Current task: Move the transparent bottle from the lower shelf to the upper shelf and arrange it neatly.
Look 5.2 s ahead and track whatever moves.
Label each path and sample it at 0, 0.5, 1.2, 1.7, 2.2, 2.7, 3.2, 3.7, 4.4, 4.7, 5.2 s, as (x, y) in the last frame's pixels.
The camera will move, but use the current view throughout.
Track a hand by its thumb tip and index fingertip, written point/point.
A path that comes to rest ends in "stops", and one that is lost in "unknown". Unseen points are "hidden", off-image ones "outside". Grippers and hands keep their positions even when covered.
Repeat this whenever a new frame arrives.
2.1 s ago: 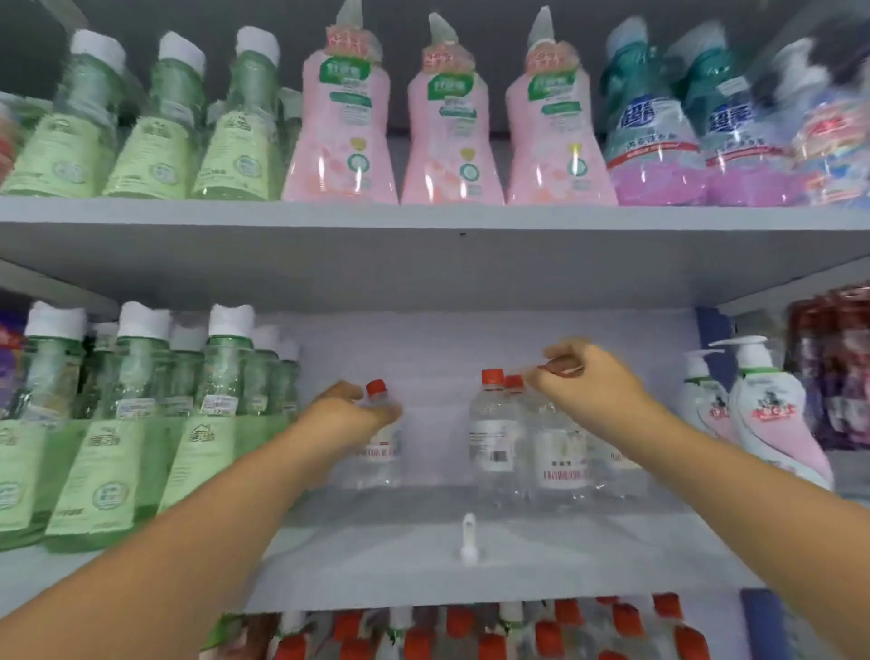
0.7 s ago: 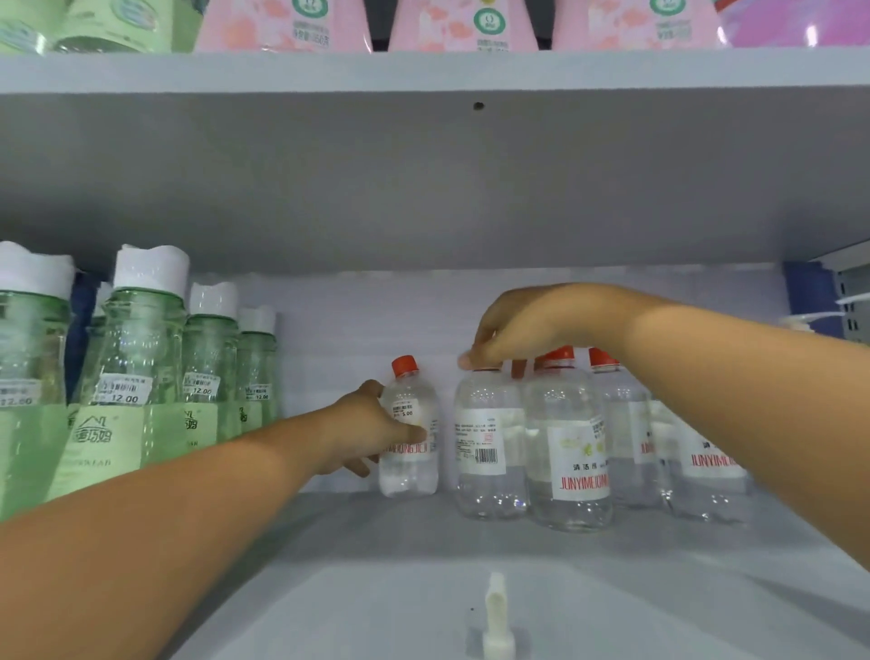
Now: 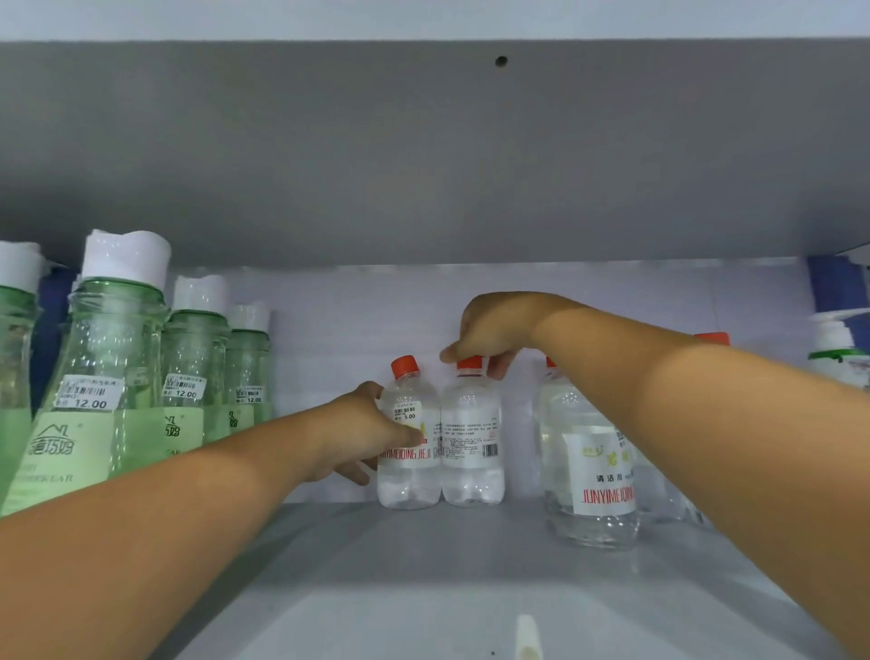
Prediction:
clear bottle with red cap: (409, 438) (410, 438) (410, 439) (428, 461) stops
clear bottle with red cap: (472, 435) (475, 439) (488, 447) stops
clear bottle with red cap: (590, 460) (590, 460) (590, 460) (591, 448) (430, 448) (440, 446) (467, 448) (613, 457) (617, 454) (641, 453) (677, 457)
clear bottle with red cap: hidden hidden hidden hidden (572, 431) (543, 434) (560, 432) stops
clear bottle with red cap: (659, 483) (659, 483) (659, 483) (659, 483) (659, 483) (659, 483) (659, 483) (659, 483) (702, 438) (645, 435) (646, 434)
clear bottle with red cap: (711, 340) (711, 340) (711, 340) (711, 340) (711, 340) (711, 340) (711, 340) (776, 439) (841, 442) stops
left hand: (423, 437)/(396, 405) (422, 437)/(398, 406) (424, 425)/(380, 387) (627, 403)/(573, 375) (449, 409)/(437, 380) (450, 408)/(444, 372) (465, 406)/(464, 375) (575, 418)/(559, 383) (559, 414)/(545, 379) (575, 411)/(558, 380) (586, 413)/(564, 381)
right hand: (445, 357)/(471, 359) (445, 366)/(475, 369) (438, 342)/(477, 345) (580, 329)/(602, 334) (558, 367)/(578, 375) (509, 361)/(542, 370) (605, 309)/(633, 321) (720, 398)/(712, 363) (605, 362)/(620, 371) (576, 366)/(599, 373) (608, 305)/(648, 315)

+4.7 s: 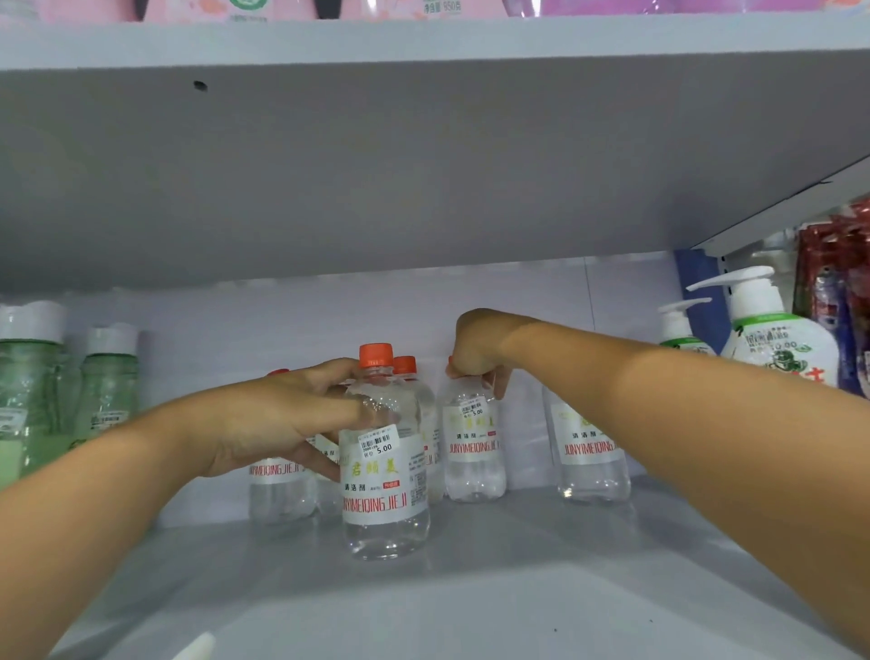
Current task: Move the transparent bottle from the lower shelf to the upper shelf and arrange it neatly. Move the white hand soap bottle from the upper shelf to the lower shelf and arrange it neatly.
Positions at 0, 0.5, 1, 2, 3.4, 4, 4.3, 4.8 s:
clear bottle with red cap: (383, 460) (391, 458) (515, 441) (528, 427) (529, 412) stops
clear bottle with red cap: (472, 435) (469, 410) stops
clear bottle with red cap: (587, 442) (587, 442) (614, 429) (608, 419) (588, 413) stops
white hand soap pump bottle: (778, 351) (778, 351) (778, 351) (778, 351) outside (714, 432) (585, 442) (562, 443)
white hand soap pump bottle: (684, 340) (684, 340) (684, 340) (684, 340) (684, 340) (684, 340) (731, 409) (717, 415)
left hand: (396, 418)/(402, 387) (402, 419)/(407, 387) (535, 409)/(516, 350) (543, 403)/(516, 363) (702, 338)/(661, 348) (684, 410)/(639, 384) (574, 420)/(537, 393) (569, 438)/(534, 404)
right hand: (450, 369)/(476, 374) (470, 308)/(509, 316) (566, 401)/(562, 360) (564, 387)/(581, 386) (803, 244)/(822, 254) (679, 352)/(657, 381) (687, 370)/(705, 371) (684, 415)/(678, 399)

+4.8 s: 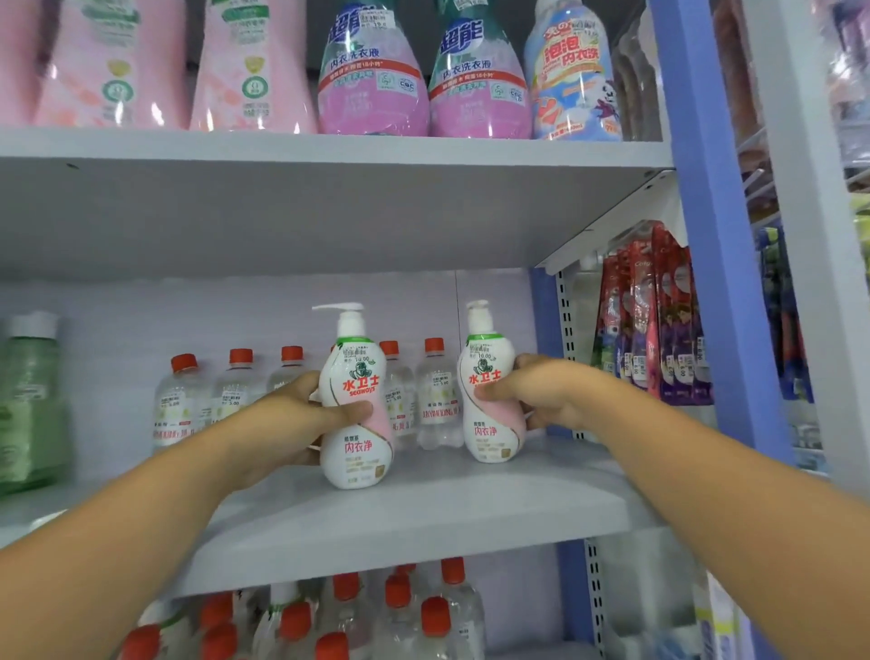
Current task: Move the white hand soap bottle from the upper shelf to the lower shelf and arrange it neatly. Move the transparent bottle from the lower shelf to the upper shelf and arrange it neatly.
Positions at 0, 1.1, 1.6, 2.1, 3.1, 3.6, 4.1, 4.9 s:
white hand soap pump bottle: (355, 412) outside outside outside outside stops
white hand soap pump bottle: (491, 397) outside outside outside outside stops
clear bottle with red cap: hidden outside outside outside outside outside outside (187, 424)
clear bottle with red cap: hidden hidden outside outside outside outside outside (228, 420)
left hand: (370, 410)/(361, 387) outside outside outside outside outside outside (149, 458)/(130, 431)
right hand: (473, 397)/(486, 386) outside outside outside outside outside outside (175, 459)/(223, 434)

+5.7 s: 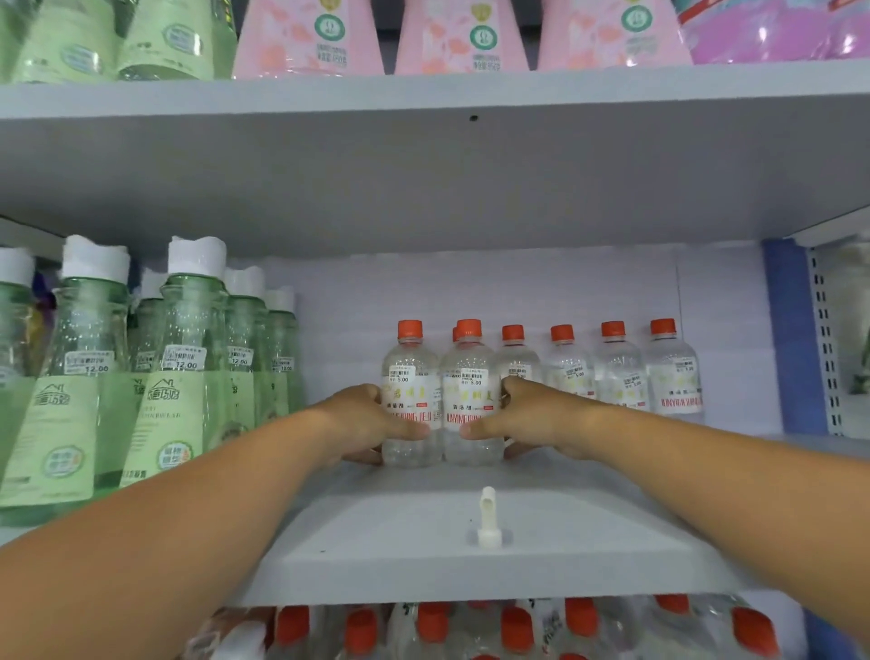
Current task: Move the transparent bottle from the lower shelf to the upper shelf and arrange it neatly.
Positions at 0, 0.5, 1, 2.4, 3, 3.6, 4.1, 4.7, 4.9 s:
clear bottle with red cap: (411, 396) (411, 396) (411, 397) (442, 404) stops
clear bottle with red cap: (470, 395) (472, 395) (471, 395) (488, 398) stops
clear bottle with red cap: hidden hidden hidden outside outside (604, 396) (565, 398) (560, 395) (553, 393)
clear bottle with red cap: hidden hidden hidden outside outside (741, 390) (644, 396) (626, 395) (610, 395)
left hand: (428, 433)/(410, 409) (433, 431)/(405, 408) (430, 429)/(408, 411) outside unknown
right hand: (456, 431)/(465, 406) (461, 433)/(463, 411) (458, 431)/(463, 411) outside unknown

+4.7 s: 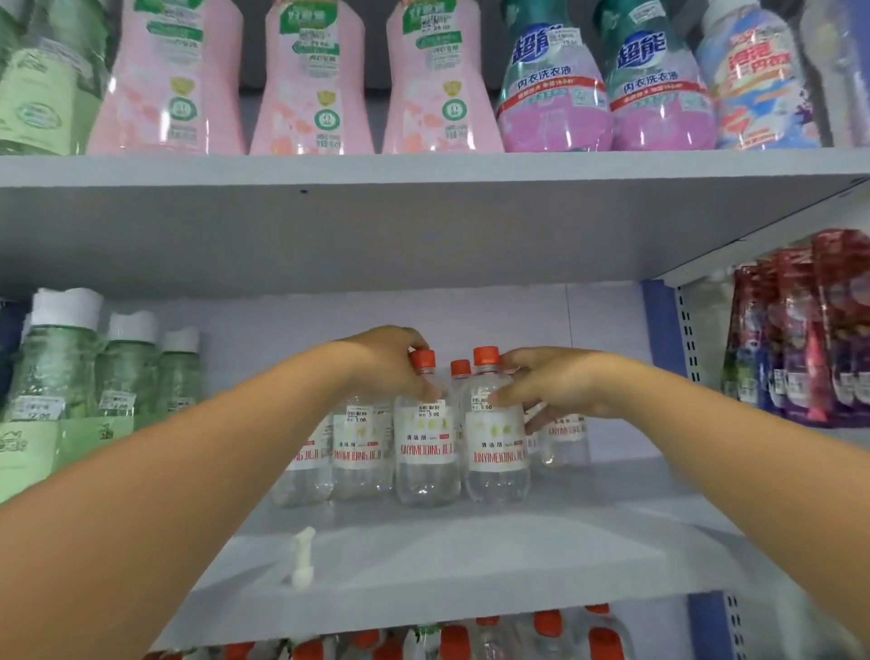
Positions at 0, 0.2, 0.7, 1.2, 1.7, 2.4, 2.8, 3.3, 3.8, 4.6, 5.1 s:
clear bottle with red cap: (493, 429) (485, 428) (476, 425) (475, 425) (476, 424) (507, 438) stops
clear bottle with red cap: hidden hidden hidden hidden hidden outside outside outside (582, 420) (552, 425) (533, 422)
clear bottle with red cap: hidden hidden hidden hidden hidden outside outside outside (733, 416) (612, 417) (593, 417)
left hand: (442, 393)/(430, 353) (435, 392)/(430, 363) (422, 392)/(421, 367) (440, 389)/(422, 351) (441, 370)/(414, 334) outside outside outside (681, 430)/(552, 356) (583, 372)/(524, 330) (555, 377)/(532, 353)
right hand: (492, 404)/(489, 375) (483, 404)/(484, 378) (458, 400)/(475, 372) (466, 395)/(475, 368) (472, 394)/(483, 376) outside outside outside (689, 423)/(695, 392) (586, 431)/(619, 393) (575, 380)/(575, 385)

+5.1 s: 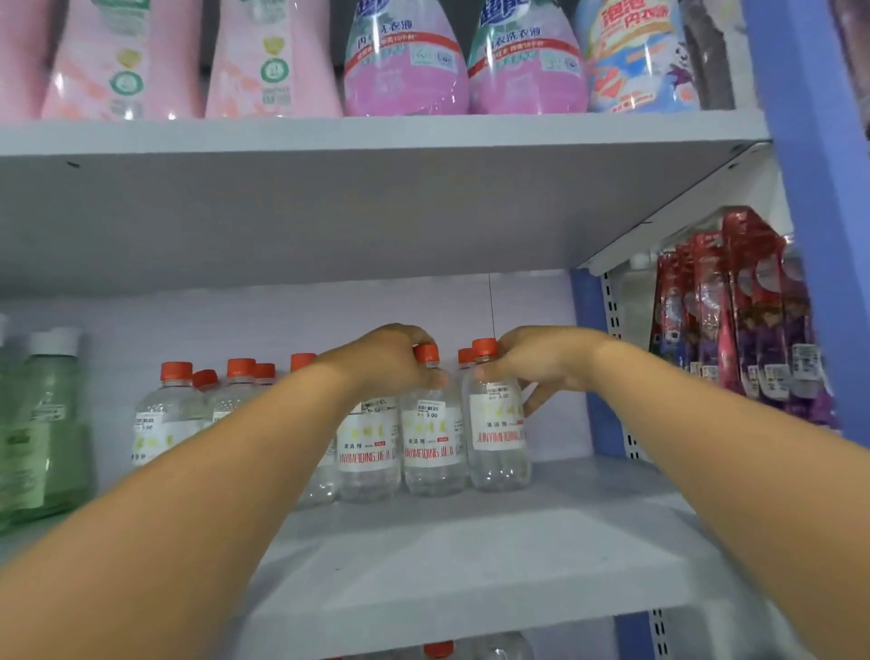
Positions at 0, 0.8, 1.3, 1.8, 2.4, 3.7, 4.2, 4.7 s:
clear bottle with red cap: outside outside outside outside outside (171, 657) (396, 440) (422, 427)
clear bottle with red cap: outside outside outside outside outside (672, 537) (551, 428) (520, 420)
left hand: (452, 375)/(436, 349) (444, 375)/(428, 355) (444, 372)/(423, 339) (407, 409)/(378, 365) outside unknown
right hand: (473, 378)/(478, 384) (466, 371)/(477, 375) (473, 370)/(476, 372) (533, 408)/(519, 374) outside (671, 598)/(591, 465) (508, 413)/(543, 400) (503, 414)/(519, 394)

